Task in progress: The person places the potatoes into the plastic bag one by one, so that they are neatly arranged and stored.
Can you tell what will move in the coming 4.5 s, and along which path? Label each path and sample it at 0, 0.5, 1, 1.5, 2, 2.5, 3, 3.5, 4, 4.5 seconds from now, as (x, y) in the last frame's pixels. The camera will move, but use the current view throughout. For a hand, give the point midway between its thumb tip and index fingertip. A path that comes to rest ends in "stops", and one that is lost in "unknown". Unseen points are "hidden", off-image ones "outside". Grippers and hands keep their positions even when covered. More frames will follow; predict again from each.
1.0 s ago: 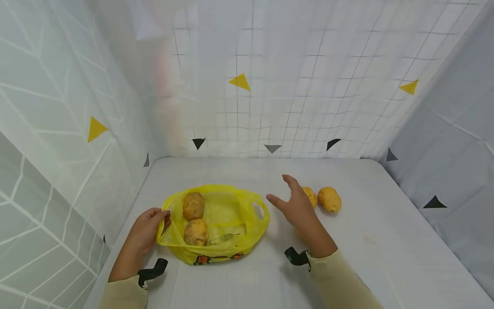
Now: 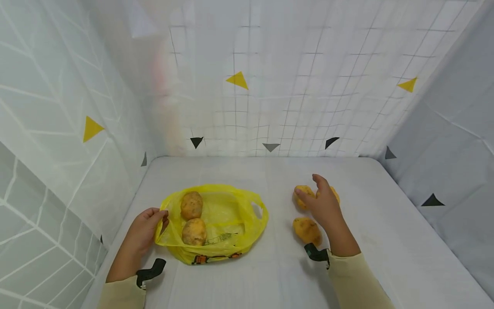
yellow potato: (332, 197) (332, 197) (332, 197) (329, 197) (331, 197) (332, 198) (331, 198) (331, 194) (331, 190) (324, 185)
right hand: (311, 181) (327, 183) (331, 191) (333, 195) (336, 197) (340, 198) (339, 197) (339, 194) (339, 190) (333, 185)

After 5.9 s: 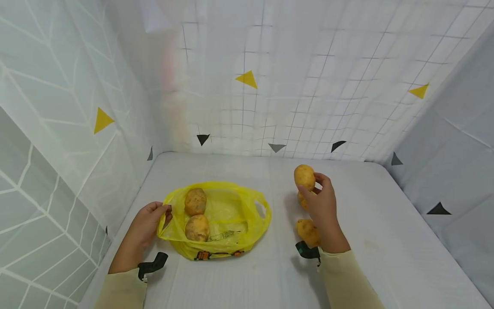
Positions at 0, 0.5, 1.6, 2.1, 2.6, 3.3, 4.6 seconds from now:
yellow potato: (305, 178) (295, 175) (273, 168) (252, 173) (237, 181) (225, 188) (217, 196)
right hand: (313, 178) (302, 176) (280, 169) (259, 174) (244, 183) (231, 189) (222, 196)

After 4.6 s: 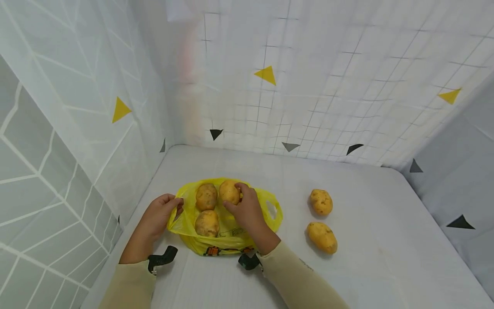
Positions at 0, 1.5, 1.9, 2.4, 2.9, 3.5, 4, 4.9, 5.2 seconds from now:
right hand: (234, 193) (229, 195) (229, 195) (231, 195) (233, 193) (235, 185) (252, 177) (286, 178) (297, 181)

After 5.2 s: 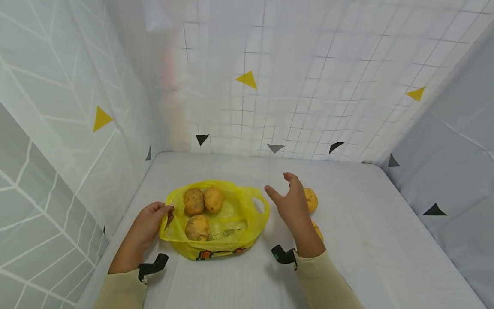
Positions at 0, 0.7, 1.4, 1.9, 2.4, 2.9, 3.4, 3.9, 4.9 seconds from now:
oblong yellow potato: (316, 233) (316, 233) (316, 233) (316, 233) (316, 233) (309, 231) (307, 231) (307, 229) (290, 206)
right hand: (281, 180) (301, 191) (306, 207) (305, 219) (309, 223) (309, 226) (308, 229) (308, 226) (291, 203)

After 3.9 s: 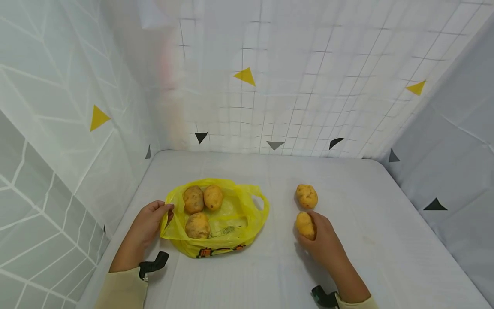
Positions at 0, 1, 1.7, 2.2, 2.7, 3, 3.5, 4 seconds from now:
oblong yellow potato: (306, 226) (288, 203) (265, 186) (254, 180) (246, 179) (238, 182) (234, 187) (232, 192)
right hand: (308, 223) (290, 201) (267, 185) (257, 179) (247, 179) (240, 181) (235, 186) (234, 191)

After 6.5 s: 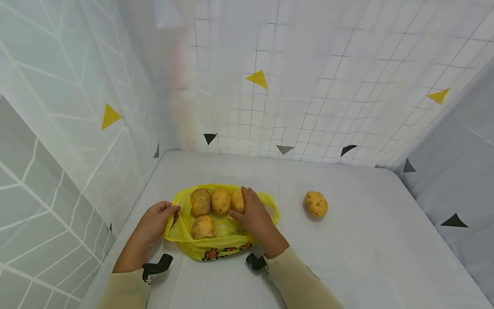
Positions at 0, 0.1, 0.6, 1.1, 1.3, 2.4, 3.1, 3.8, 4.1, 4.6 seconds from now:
right hand: (241, 200) (240, 200) (244, 196) (253, 188) (263, 182) (308, 193) (313, 196) (313, 199) (314, 201) (317, 201)

